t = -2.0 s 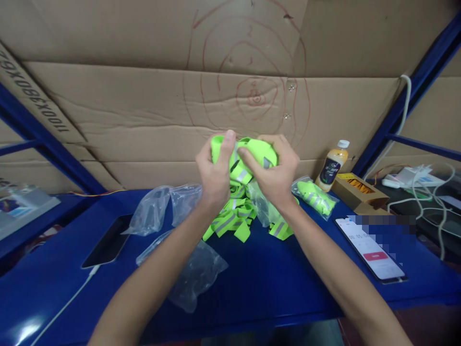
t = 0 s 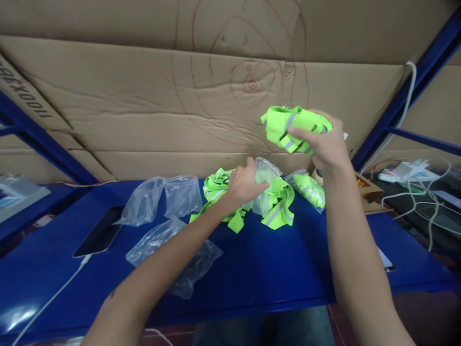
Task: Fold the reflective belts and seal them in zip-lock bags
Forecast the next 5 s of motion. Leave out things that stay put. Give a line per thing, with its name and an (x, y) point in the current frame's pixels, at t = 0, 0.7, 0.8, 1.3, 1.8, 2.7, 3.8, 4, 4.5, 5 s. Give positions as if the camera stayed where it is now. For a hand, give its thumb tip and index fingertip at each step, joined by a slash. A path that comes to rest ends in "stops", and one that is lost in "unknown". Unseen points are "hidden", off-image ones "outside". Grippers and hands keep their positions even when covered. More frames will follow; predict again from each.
neon green reflective belt: (297, 129) (282, 151) (279, 150) (274, 153) (263, 162) (258, 155) (252, 156) (249, 156) (246, 162) (243, 168)
clear zip-lock bag: (265, 185) (247, 167) (246, 168) (244, 168) (245, 170) (241, 164) (239, 160) (239, 160) (241, 164) (241, 166)
left hand: (263, 182)/(255, 170) (258, 183)/(260, 137) (263, 187)/(264, 140) (254, 186)/(260, 145) (256, 187)/(252, 161) (240, 176)/(246, 145) (246, 170)/(238, 145) (248, 170)/(243, 147) (253, 174)/(249, 142) (252, 174)/(245, 149)
right hand: (284, 130)/(298, 117) (274, 161)/(276, 140) (270, 163)/(274, 142) (263, 159)/(269, 147) (253, 173)/(257, 158) (240, 155)/(250, 144) (255, 169)/(243, 157) (252, 170)/(244, 161) (249, 175)/(238, 155) unknown

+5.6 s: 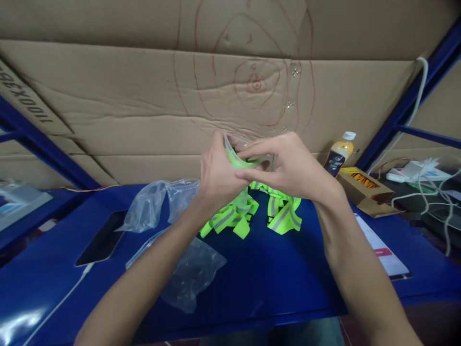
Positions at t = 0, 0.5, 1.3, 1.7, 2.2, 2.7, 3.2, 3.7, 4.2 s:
neon green reflective belt: (238, 165) (239, 170) (243, 162) (249, 173) (251, 174) (249, 175) (250, 176) (250, 177) (237, 169)
clear zip-lock bag: (239, 167) (239, 163) (242, 158) (248, 167) (251, 168) (249, 170) (250, 171) (250, 172) (237, 165)
left hand: (268, 164)/(235, 145) (262, 160)/(235, 140) (235, 129)/(227, 134) (251, 139)/(243, 143) (244, 135)/(243, 147) (245, 135)/(241, 143) (247, 138)/(242, 148) (248, 139)/(241, 151) (221, 125)/(221, 142)
right hand: (239, 174)/(242, 170) (248, 151)/(257, 155) (261, 129)/(266, 134) (243, 147)/(254, 148) (242, 153)/(254, 154) (241, 150)/(250, 152) (240, 151)/(251, 155) (238, 155)/(250, 158) (258, 151)/(264, 151)

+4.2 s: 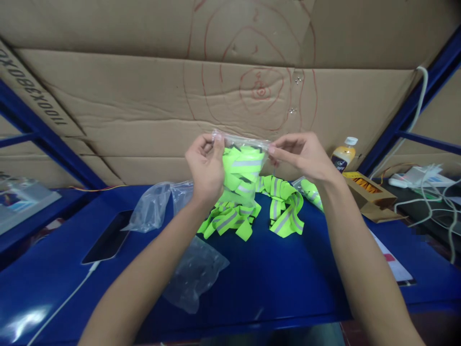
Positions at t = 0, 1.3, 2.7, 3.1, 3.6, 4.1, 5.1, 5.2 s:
neon green reflective belt: (241, 172) (237, 171) (239, 179) (244, 180) (247, 183) (249, 183) (240, 177) (238, 177)
clear zip-lock bag: (241, 168) (235, 167) (236, 175) (242, 177) (247, 180) (248, 179) (239, 174) (236, 175)
left hand: (227, 131)/(226, 146) (223, 128)/(223, 142) (242, 135)/(234, 146) (256, 151)/(249, 153) (261, 154)/(253, 156) (255, 149)/(253, 155) (239, 136)/(237, 150) (236, 134)/(235, 148)
right hand: (262, 155)/(267, 155) (258, 145)/(264, 152) (248, 159)/(259, 159) (249, 159)/(258, 160) (248, 159)/(258, 163) (249, 159)/(258, 162) (256, 153)/(265, 154) (258, 151)/(265, 153)

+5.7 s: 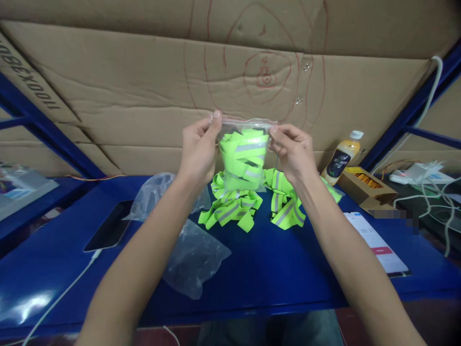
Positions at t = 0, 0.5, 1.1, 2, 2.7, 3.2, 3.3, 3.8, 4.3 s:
neon green reflective belt: (243, 159) (206, 130) (296, 133) (297, 183) (301, 187) stops
clear zip-lock bag: (243, 154) (205, 122) (296, 130) (295, 178) (301, 186) stops
neon green reflective belt: (287, 201) (287, 201) (287, 201) (276, 200) (272, 158) (253, 163) (254, 162) (267, 159) (262, 165)
left hand: (229, 108)/(234, 125) (207, 112)/(196, 102) (259, 138)/(258, 139) (289, 213)/(285, 195) (264, 160)/(257, 136) (253, 131)/(242, 141) (252, 134)/(243, 138) (266, 155)/(266, 114) (251, 132)/(247, 143)
right hand: (268, 127)/(271, 133) (251, 153)/(256, 155) (289, 136)/(295, 132) (279, 167)/(290, 161) (272, 149)/(275, 148) (249, 153)/(252, 130) (252, 147)/(253, 137) (278, 112)/(262, 131) (299, 98)/(280, 125)

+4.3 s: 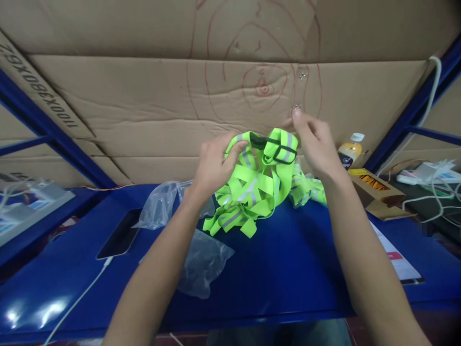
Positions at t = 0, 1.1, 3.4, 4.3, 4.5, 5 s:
neon green reflective belt: (261, 173) (265, 178) (233, 193) (256, 191) (255, 191) (251, 185)
left hand: (250, 142)/(247, 151) (224, 135)/(220, 129) (169, 119)/(159, 125) (257, 165)/(258, 160) (260, 169)/(263, 156) unknown
right hand: (294, 108)/(278, 133) (276, 133)/(278, 138) (322, 111)/(319, 117) (272, 140)/(267, 147) (266, 144)/(264, 154) (269, 140)/(260, 142)

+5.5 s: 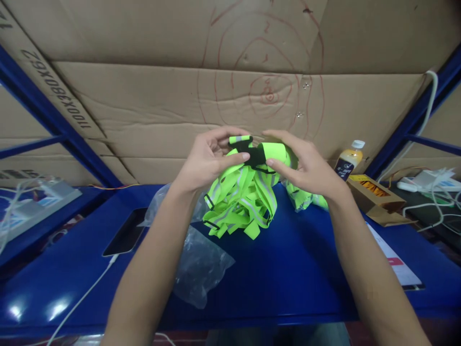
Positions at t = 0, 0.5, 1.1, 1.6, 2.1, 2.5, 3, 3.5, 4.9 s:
neon green reflective belt: (249, 179) (249, 176) (258, 170) (245, 168) (256, 167) (245, 164) (260, 163) (241, 157) (248, 163)
left hand: (254, 159)/(247, 140) (253, 137)/(251, 161) (267, 162)/(261, 148) (252, 156)/(242, 142) (263, 157)/(260, 145) (259, 162)/(248, 149) (262, 165)/(258, 152) (252, 152)/(245, 143) (245, 143)/(245, 146)
right hand: (263, 166)/(257, 144) (278, 151)/(262, 148) (275, 162)/(276, 159) (258, 169)/(253, 144) (275, 163)/(261, 157) (263, 172)/(249, 145) (276, 167)/(270, 167) (260, 168)/(245, 146) (257, 168)/(244, 153)

